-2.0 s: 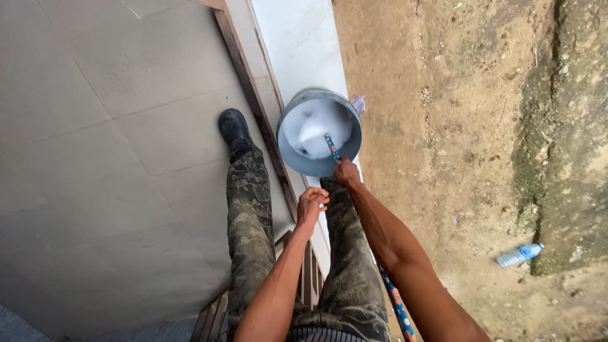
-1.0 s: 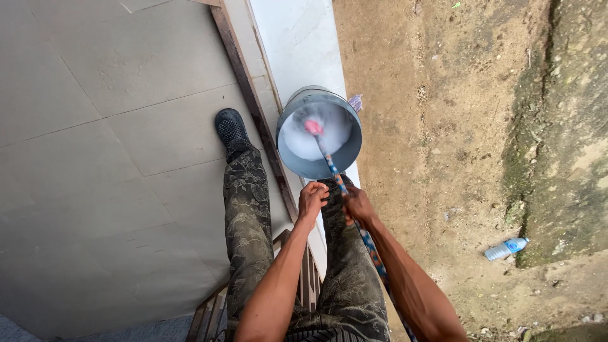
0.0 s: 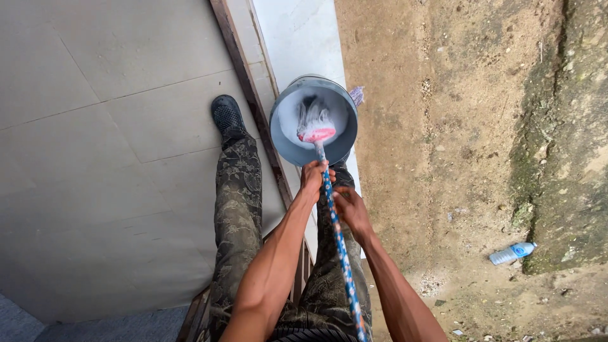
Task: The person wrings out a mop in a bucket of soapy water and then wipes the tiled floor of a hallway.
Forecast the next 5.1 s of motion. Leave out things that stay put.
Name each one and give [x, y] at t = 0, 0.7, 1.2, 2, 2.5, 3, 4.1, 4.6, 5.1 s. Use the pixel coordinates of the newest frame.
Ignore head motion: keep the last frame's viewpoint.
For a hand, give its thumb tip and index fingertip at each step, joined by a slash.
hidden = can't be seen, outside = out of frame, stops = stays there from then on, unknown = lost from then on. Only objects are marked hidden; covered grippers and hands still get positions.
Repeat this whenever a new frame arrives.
string mop with blue patterned handle: [330, 195] [326, 181] [328, 176] [311, 190] [316, 190] [314, 185] [322, 182] [318, 181] [310, 185]
left hand: [325, 161]/[329, 163] [295, 140]/[298, 140] [295, 129]/[307, 146] [297, 154]/[317, 148] [298, 152]/[320, 154] [313, 148]/[324, 153] [319, 151]/[327, 155] [316, 140]/[330, 153] [304, 151]/[330, 157]
right hand: [336, 193]/[333, 193] [328, 194]/[328, 193] [332, 199]/[330, 198] [336, 120]/[311, 117] [315, 124]/[318, 124] [314, 111]/[315, 106] [311, 120]/[317, 112] [312, 115]/[317, 111] [349, 126]/[317, 110]

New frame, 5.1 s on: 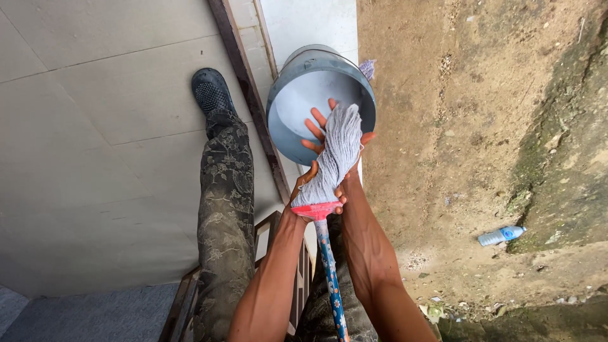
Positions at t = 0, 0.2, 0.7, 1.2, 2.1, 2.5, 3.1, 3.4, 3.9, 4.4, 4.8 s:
string mop with blue patterned handle: [318, 207] [316, 209] [330, 209] [328, 203] [321, 219] [314, 229] [312, 236] [311, 230] [316, 217] [317, 212] [314, 217]
left hand: [312, 161]/[345, 172] [311, 159]/[349, 175] [336, 181]/[343, 182] [341, 171]/[342, 177] [339, 190]/[337, 181] [327, 174]/[339, 187] [311, 175]/[344, 202] [322, 194]/[338, 185] [342, 185]/[340, 185] [342, 181]/[324, 162] [335, 158]/[344, 175]
right hand: [372, 135]/[330, 107] [362, 141]/[335, 107] [331, 132]/[330, 128] [323, 129]/[334, 119] [324, 145]/[335, 137] [351, 127]/[346, 112] [343, 148]/[332, 139] [323, 132]/[329, 136] [312, 122]/[326, 138] [320, 123]/[333, 130] [331, 115]/[325, 107]

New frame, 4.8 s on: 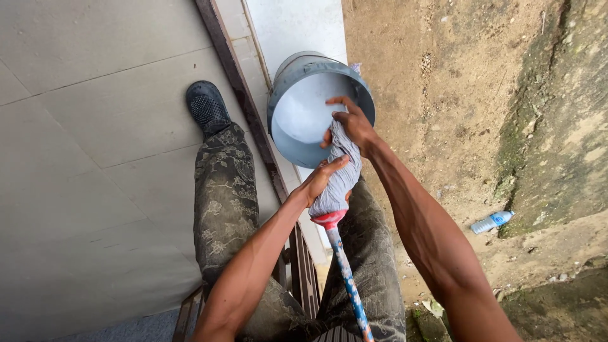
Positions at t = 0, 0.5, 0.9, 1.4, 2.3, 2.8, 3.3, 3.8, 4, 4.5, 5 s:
left hand: [346, 155]/[354, 173] [319, 146]/[353, 177] [326, 156]/[357, 186] [322, 175]/[356, 185] [330, 181]/[356, 190] [357, 180]/[358, 189] [353, 181]/[352, 186] [350, 174]/[349, 183] [354, 173]/[347, 181] [348, 190]/[352, 158] [336, 196]/[364, 194]
right hand: [335, 115]/[328, 108] [379, 139]/[343, 102] [355, 142]/[348, 120] [334, 133]/[327, 115] [336, 132]/[341, 129] [327, 144]/[330, 139] [328, 148]/[324, 134] [321, 149]/[327, 143] [323, 144]/[330, 139] [354, 101]/[353, 106] [379, 154]/[319, 113]

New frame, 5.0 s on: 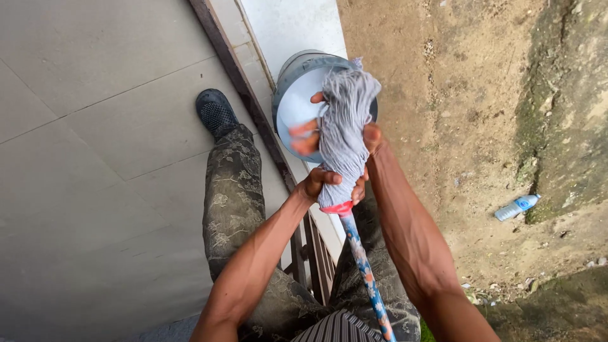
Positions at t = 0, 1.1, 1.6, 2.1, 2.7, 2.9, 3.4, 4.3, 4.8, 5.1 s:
string mop with blue patterned handle: [340, 205] [344, 197] [343, 190] [346, 186] [356, 235] [368, 252] [415, 300] outside [323, 335] outside
left hand: [338, 180]/[367, 177] [356, 166]/[355, 168] [351, 158]/[351, 162] [350, 150]/[348, 156] [365, 198]/[364, 190] [375, 215]/[372, 200] [390, 263]/[392, 222] [350, 249]/[314, 218] outside/[275, 311] outside
right hand: [372, 132]/[313, 102] [319, 133]/[325, 118] [320, 130]/[327, 113] [321, 130]/[332, 109] [369, 157]/[365, 144] [386, 240]/[381, 214] [453, 341]/[433, 294] outside outside/[354, 336] outside

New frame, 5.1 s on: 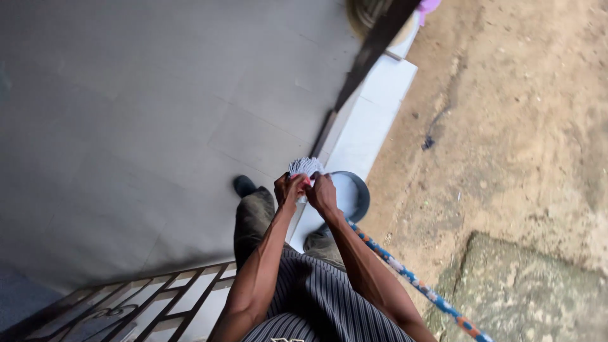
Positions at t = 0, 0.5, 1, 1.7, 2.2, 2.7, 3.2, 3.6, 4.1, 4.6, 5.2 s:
string mop with blue patterned handle: [306, 182] [224, 148] [131, 104] outside outside outside outside outside outside outside outside
left hand: [303, 176]/[301, 178] [191, 129]/[196, 129] [144, 122]/[108, 105] [15, 36]/[8, 33] outside outside outside outside outside outside outside
right hand: [305, 183]/[311, 182] [188, 151]/[205, 126] [111, 91]/[119, 103] outside outside outside outside outside outside outside outside

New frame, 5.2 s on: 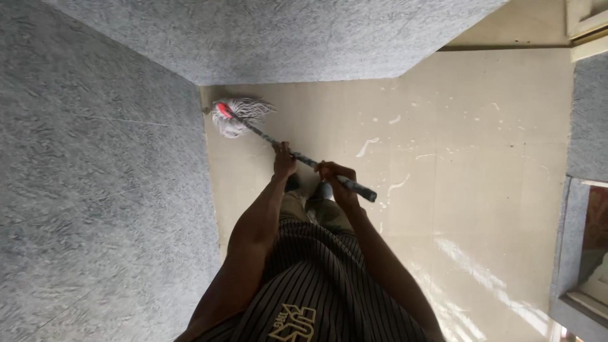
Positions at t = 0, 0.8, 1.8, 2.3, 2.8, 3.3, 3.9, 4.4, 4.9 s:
string mop with blue patterned handle: [296, 156] [355, 150] [209, 125] [213, 145] [228, 168] [222, 136] [271, 135] [241, 155] [316, 175]
left hand: [299, 153]/[291, 138] [354, 148]/[348, 142] [228, 120]/[223, 123] [231, 142]/[226, 144] [246, 176]/[236, 170] [249, 142]/[240, 130] [302, 142]/[288, 141] [264, 152]/[255, 159] [331, 175]/[323, 175]
right hand: [324, 171]/[320, 175] [395, 182]/[394, 201] [204, 134]/[202, 140] [217, 139]/[226, 155] [234, 136]/[240, 155] [254, 144]/[259, 164] [287, 175]/[279, 174] [276, 165]/[274, 185] [366, 229]/[359, 241]

